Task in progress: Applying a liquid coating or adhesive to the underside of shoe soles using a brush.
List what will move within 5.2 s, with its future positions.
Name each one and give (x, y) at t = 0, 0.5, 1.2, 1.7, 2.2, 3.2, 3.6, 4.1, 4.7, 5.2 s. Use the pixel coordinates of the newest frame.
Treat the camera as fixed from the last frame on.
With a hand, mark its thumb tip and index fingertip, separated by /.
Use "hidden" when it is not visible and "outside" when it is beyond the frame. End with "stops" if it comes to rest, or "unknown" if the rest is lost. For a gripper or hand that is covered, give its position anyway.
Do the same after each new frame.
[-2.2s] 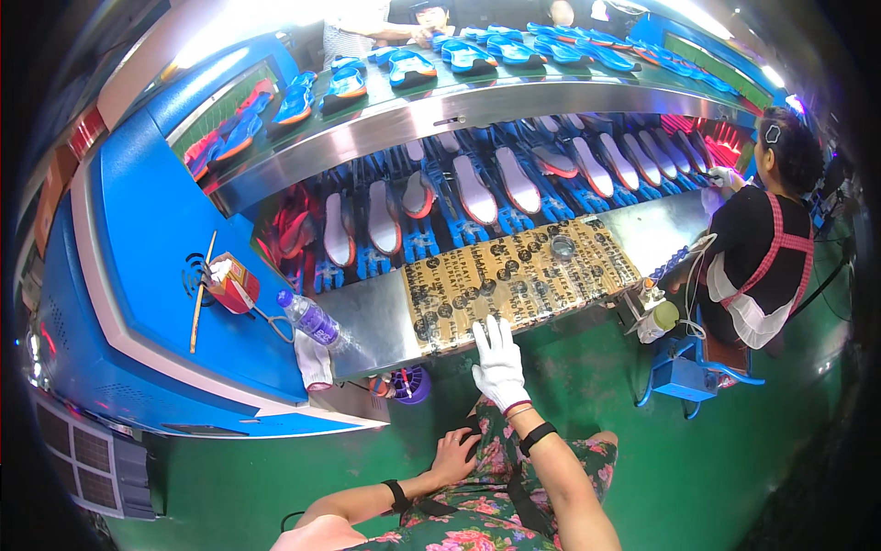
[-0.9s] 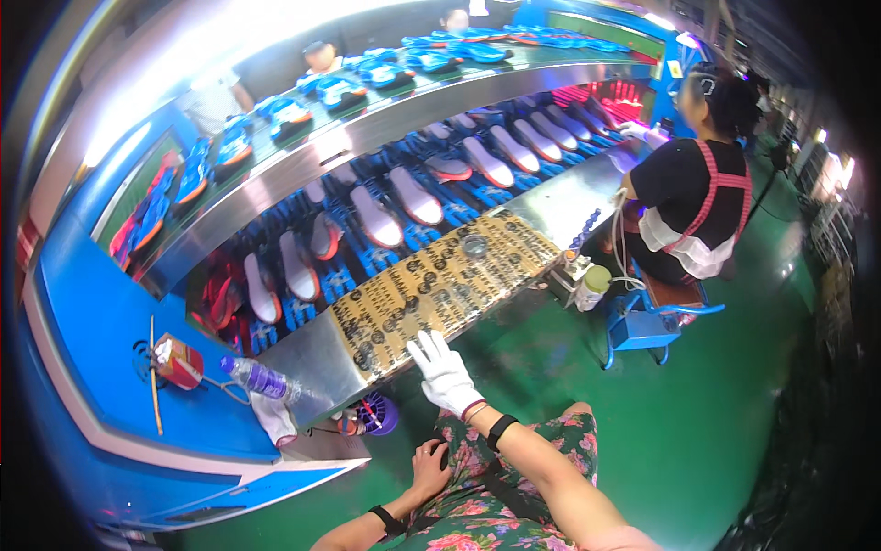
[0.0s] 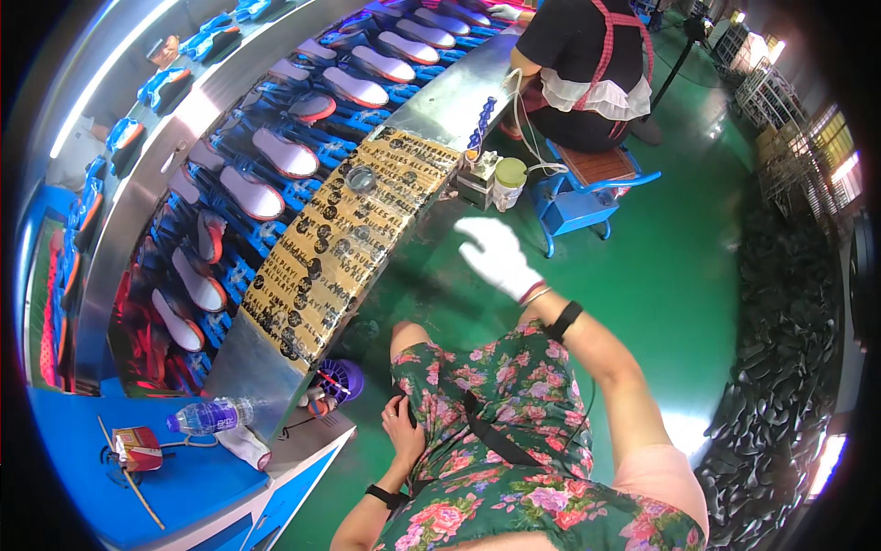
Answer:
white work glove: (244, 445) (244, 445) (244, 445) (249, 441) (240, 441) (242, 491) (265, 449) (297, 378) (316, 323) (314, 321)
left hand: (417, 421)/(406, 398) (423, 421)/(410, 397) (273, 464)/(250, 459) (289, 463)/(260, 448) (264, 463)/(252, 451) (230, 512)/(219, 500) (259, 476)/(252, 459) (272, 384)/(270, 364) (310, 362)/(282, 353) (302, 363)/(278, 357)
right hand: (466, 248)/(460, 229) (507, 186)/(514, 162) (499, 188)/(504, 154) (498, 189)/(505, 168) (505, 191)/(511, 149) (529, 178)/(533, 174) (532, 178)/(536, 173) (537, 180)/(545, 177) (543, 178)/(549, 176) (549, 179)/(556, 179)

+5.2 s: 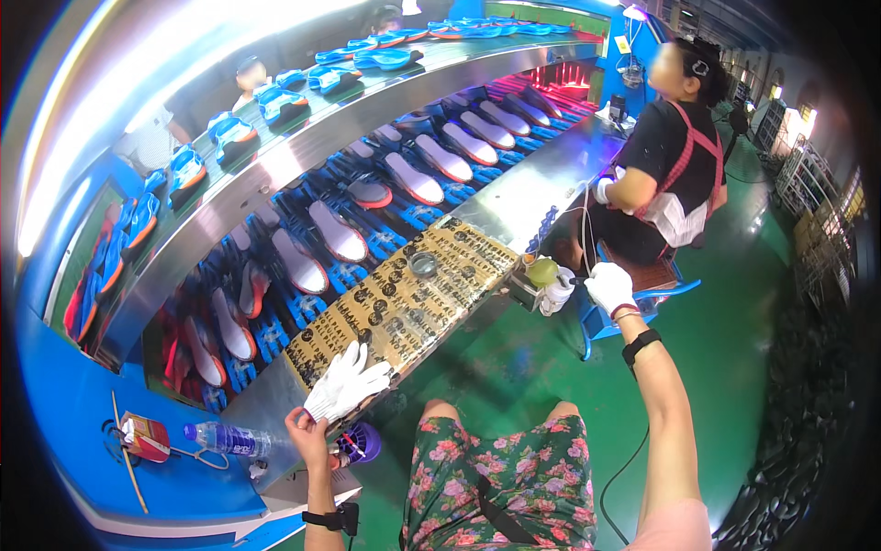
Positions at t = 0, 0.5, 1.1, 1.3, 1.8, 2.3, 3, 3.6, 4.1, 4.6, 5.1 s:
white work glove: (346, 384) (355, 389) (383, 405) (423, 416) (472, 421) (495, 409) (534, 419) (542, 365) (543, 326) (535, 321) (529, 317)
black-handled brush with hose: (581, 281) (575, 284) (579, 282) (577, 284) (581, 287) (583, 291) (587, 296) (588, 299) stops
left hand: (324, 419)/(301, 407) (327, 426)/(323, 407) (350, 423)/(353, 411) (390, 434)/(388, 419) (442, 435)/(452, 425) (465, 427)/(479, 402) (497, 391)/(512, 393) (518, 359)/(527, 346) (524, 334)/(528, 316) (519, 331)/(525, 316) (516, 329)/(521, 314)
right hand: (589, 282)/(596, 282) (586, 285)/(594, 286) (585, 283)/(594, 282) (585, 287)/(593, 287) (589, 291)/(597, 294) (593, 297)/(597, 302) (595, 302)/(596, 309) (595, 306)/(596, 310) stops

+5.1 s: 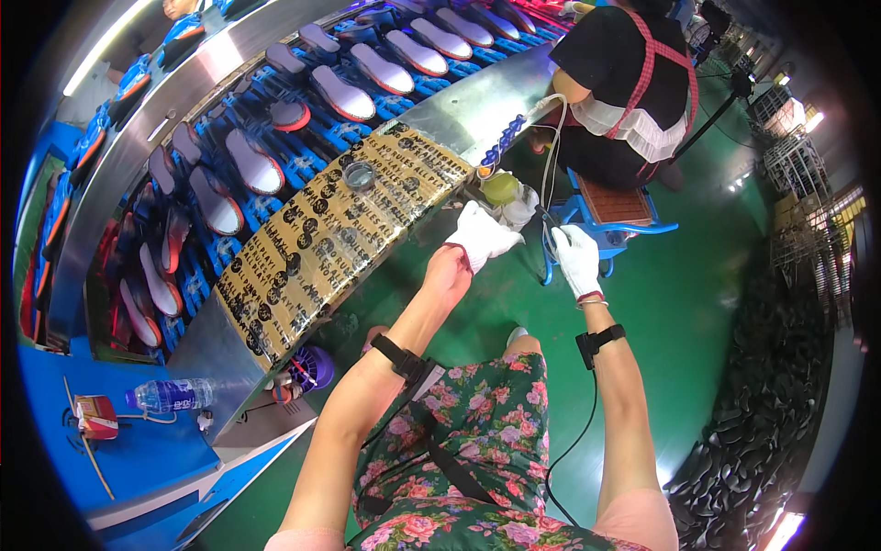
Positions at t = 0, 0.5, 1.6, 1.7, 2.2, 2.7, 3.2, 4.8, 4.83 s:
white work glove: (482, 234) (495, 226) (495, 210) (495, 211) (503, 216) (474, 209) (442, 213) (414, 254) (415, 259)
black-handled brush with hose: (546, 220) (554, 210) (477, 246) (474, 248) (470, 250) (462, 250) (436, 257) (389, 287) (388, 290)
left hand: (466, 248)/(473, 230) (484, 234)/(493, 222) (460, 225)/(473, 207) (456, 226)/(472, 205) (447, 231)/(476, 215) (447, 228)/(454, 225) (429, 242)/(435, 234) (374, 281)/(386, 261) (373, 284)/(385, 262)
right hand: (557, 232)/(559, 234) (565, 226)/(559, 230) (495, 265)/(480, 291) (495, 265)/(480, 294) (494, 270)/(481, 305) (472, 272)/(458, 293) (444, 287)/(441, 295) (420, 317)/(409, 346) (419, 318)/(408, 346)

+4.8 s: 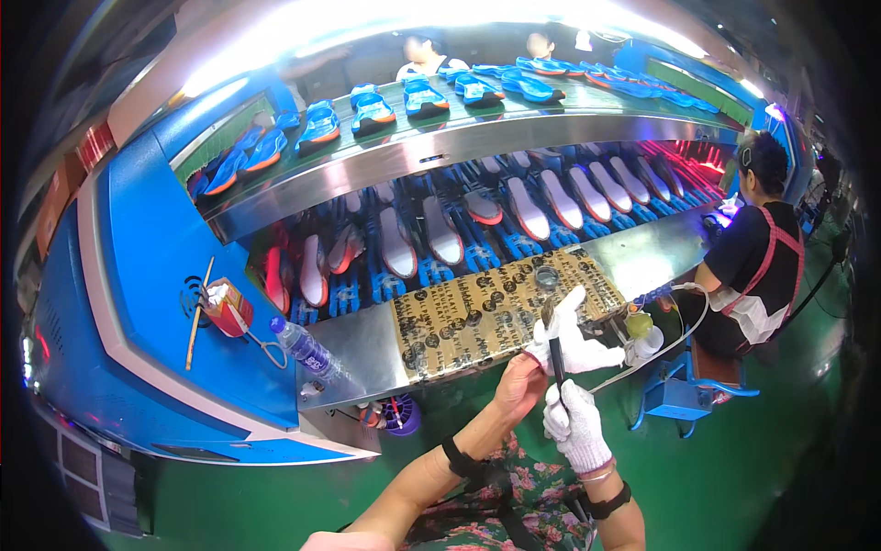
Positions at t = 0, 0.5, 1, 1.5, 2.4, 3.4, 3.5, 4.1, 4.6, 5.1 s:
white work glove: (574, 344) (459, 404) (326, 439) (277, 370) (303, 375) stops
black-handled brush with hose: (556, 355) (577, 360) (571, 359) (569, 371) (570, 370) (697, 394) (697, 400) (687, 402) (686, 401) (679, 391)
jar with yellow-green lid: (639, 328) (639, 328) (639, 328) (639, 328) (639, 328) (639, 328) (639, 328) (639, 329) (650, 340) (651, 342)
left hand: (538, 352)/(550, 340) (437, 417)/(448, 410) (291, 430)/(298, 435) (268, 385)/(264, 379) (323, 417)/(310, 406) (629, 355)/(625, 336) (642, 351)/(635, 327) (642, 336)/(630, 309) (635, 353)/(656, 326) (629, 346)/(659, 337)
right hand: (569, 382)/(553, 401) (579, 388)/(567, 398) (578, 384)/(566, 395) (577, 392)/(565, 405) (577, 394)/(565, 406) (689, 419)/(680, 424) (691, 422)/(682, 427) (681, 426)/(673, 430) (681, 424)/(672, 428) (675, 414)/(666, 418)

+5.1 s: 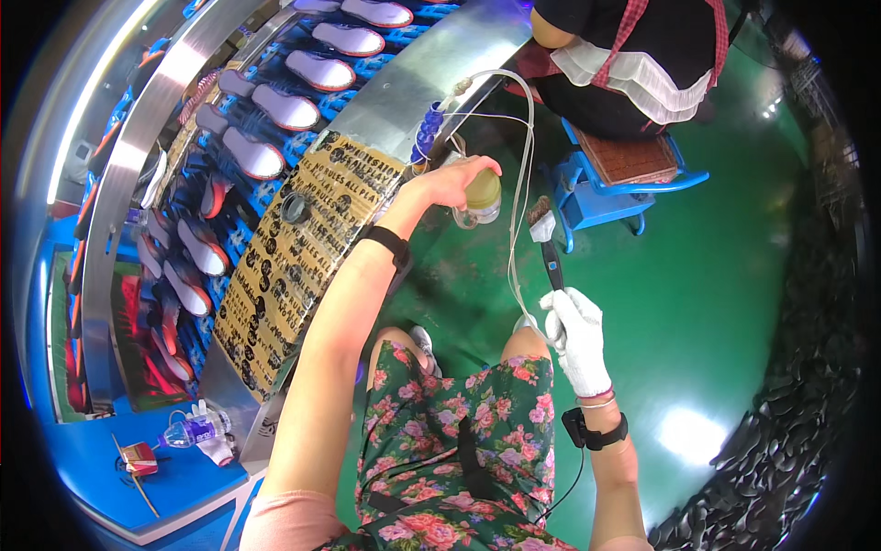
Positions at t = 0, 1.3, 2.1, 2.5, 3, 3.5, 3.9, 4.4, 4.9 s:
black-handled brush with hose: (551, 258) (525, 259) (513, 254) (476, 254) (329, 224) (331, 209) (338, 207) stops
jar with yellow-green lid: (482, 194) (503, 201) (507, 191) (487, 193) stops
left hand: (461, 209)/(499, 175) (502, 211)/(512, 178) (506, 216)/(529, 179) (477, 247)/(473, 198) (284, 304)/(276, 287) (262, 290)/(240, 277) (265, 288)/(242, 275) (268, 292)/(246, 276) (290, 323)/(265, 301)
right hand: (557, 296)/(546, 308) (534, 296)/(521, 310) (523, 297)/(511, 312) (487, 293)/(476, 309) (340, 252)/(348, 263) (338, 229)/(351, 222) (350, 229)/(352, 210) (410, 347)/(404, 336) (497, 350)/(500, 345)

